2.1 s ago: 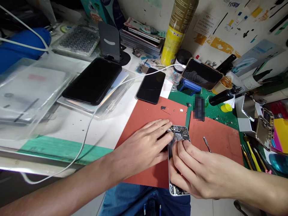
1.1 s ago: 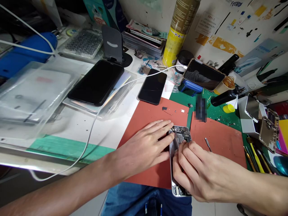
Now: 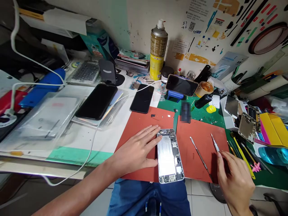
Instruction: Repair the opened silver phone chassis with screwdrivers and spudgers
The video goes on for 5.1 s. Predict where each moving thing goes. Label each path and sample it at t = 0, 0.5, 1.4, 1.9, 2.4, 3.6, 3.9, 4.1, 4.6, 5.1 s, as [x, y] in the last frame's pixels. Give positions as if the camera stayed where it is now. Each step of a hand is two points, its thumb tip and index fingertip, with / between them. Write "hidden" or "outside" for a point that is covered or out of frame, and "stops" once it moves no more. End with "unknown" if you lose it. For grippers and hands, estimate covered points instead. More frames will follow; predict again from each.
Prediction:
opened silver phone chassis: [169, 156] [167, 157] [164, 165] [165, 165] [166, 166] [166, 170] [165, 167] [162, 162] [159, 152] [159, 151]
left hand: [158, 160]/[162, 138] [150, 152]/[162, 132] [163, 137]/[165, 142] [168, 140]/[168, 140] [167, 144]/[168, 143] [166, 143]/[169, 147] [164, 141]/[168, 143] [161, 137]/[164, 139] [141, 142]/[145, 139] [136, 135]/[141, 135]
right hand: [216, 158]/[218, 156] [181, 171]/[169, 174] [175, 188]/[166, 188] [177, 185]/[169, 191] [177, 164]/[174, 154] [172, 149]/[166, 146] [171, 148]/[165, 146] [167, 150]/[164, 148] [164, 141]/[165, 145] [167, 140]/[171, 143]

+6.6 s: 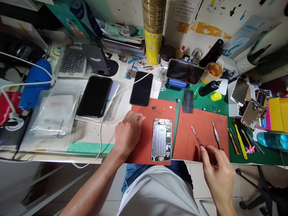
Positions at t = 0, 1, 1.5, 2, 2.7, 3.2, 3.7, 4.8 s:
silver screwdriver with red cap: [217, 137] [208, 145] [202, 150] [184, 152] [183, 151] [194, 150] [189, 148] [183, 145]
left hand: [141, 118]/[142, 121] [157, 144]/[156, 144] [158, 146]/[156, 149] [158, 147]/[158, 149] [157, 147]/[158, 149] [161, 149]/[161, 147] [171, 161]/[173, 143] [171, 162]/[169, 142]

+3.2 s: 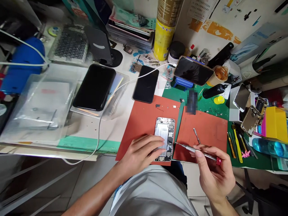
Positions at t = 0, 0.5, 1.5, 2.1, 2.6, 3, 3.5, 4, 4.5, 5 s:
silver screwdriver with red cap: [198, 152] [192, 150] [186, 146] [184, 145] [181, 143] [181, 142] [218, 140] [213, 141] stops
gold screwdriver: [231, 146] [231, 146] [231, 146] [231, 146] [231, 146] [231, 146] [231, 146] [231, 146] [231, 146] [228, 139]
left hand: [163, 149]/[164, 147] [172, 161]/[174, 143] [171, 163]/[170, 142] [171, 164]/[168, 145] [171, 164]/[169, 144] [171, 163]/[170, 143] [171, 161]/[171, 145] [139, 113]/[142, 112] [143, 111]/[141, 112] [152, 125]/[148, 121]
right hand: [196, 154]/[203, 151] [191, 152]/[194, 150] [187, 149]/[182, 145] [182, 146]/[179, 145] [181, 145]/[178, 144] [182, 144]/[178, 144] [219, 144]/[225, 147] [211, 144]/[216, 142] [215, 152]/[217, 151] [233, 148]/[230, 146]

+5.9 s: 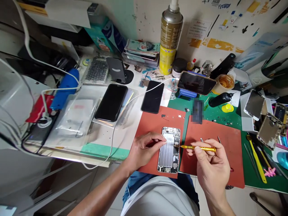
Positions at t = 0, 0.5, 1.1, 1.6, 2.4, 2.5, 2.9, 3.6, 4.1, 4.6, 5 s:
gold screwdriver: [196, 148] [189, 147] [188, 149] [186, 146] [193, 147] [190, 149] [197, 152] [204, 153] [204, 153] [202, 150] [193, 138]
left hand: [164, 142]/[164, 142] [165, 144]/[165, 145] [164, 144]/[164, 145] [165, 145]/[165, 145] [159, 137]/[161, 134] [158, 136]/[160, 132] [150, 144]/[154, 144] [168, 134]/[169, 137] [171, 131]/[172, 133] [164, 137]/[172, 134] [165, 139]/[174, 134]
right hand: [198, 148]/[204, 144] [188, 148]/[195, 145] [187, 150]/[192, 145] [187, 147]/[191, 141] [192, 148]/[197, 143] [190, 150]/[195, 145] [194, 153]/[201, 148] [204, 154]/[211, 150] [204, 153]/[210, 150] [201, 151]/[207, 147] [192, 138]/[197, 135]

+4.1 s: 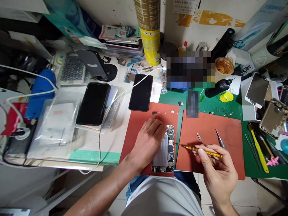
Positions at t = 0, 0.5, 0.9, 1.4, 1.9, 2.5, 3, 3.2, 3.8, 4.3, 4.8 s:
gold screwdriver: [200, 151] [198, 148] [188, 135] [186, 133] [186, 133] [185, 131] [183, 131] [181, 131] [176, 134] [173, 133] [174, 132]
left hand: [164, 129]/[166, 131] [156, 136]/[165, 133] [158, 138]/[167, 132] [159, 138]/[167, 131] [159, 138]/[166, 131] [161, 138]/[167, 131] [160, 138]/[167, 131] [161, 138]/[167, 132] [160, 139]/[166, 133] [155, 138]/[162, 133] [158, 139]/[165, 133]
right hand: [200, 151]/[207, 147] [197, 149]/[204, 144] [187, 135]/[192, 131] [185, 133]/[190, 129] [184, 133]/[190, 128] [184, 135]/[187, 126] [182, 135]/[182, 127] [181, 135]/[179, 128] [176, 133]/[170, 130] [173, 134]/[165, 131] [173, 133]/[168, 129]

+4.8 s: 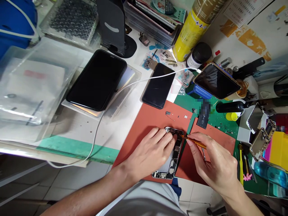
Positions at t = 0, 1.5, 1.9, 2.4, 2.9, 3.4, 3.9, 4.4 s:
gold screwdriver: [196, 142] [193, 142] [194, 142] [193, 143] [193, 143] [194, 141] [192, 143] [190, 140]
left hand: [167, 142]/[175, 137] [166, 143]/[171, 141] [167, 143]/[171, 141] [166, 142]/[167, 146] [166, 142]/[167, 145] [166, 143]/[169, 144] [166, 153]/[171, 149] [173, 152]/[172, 143]

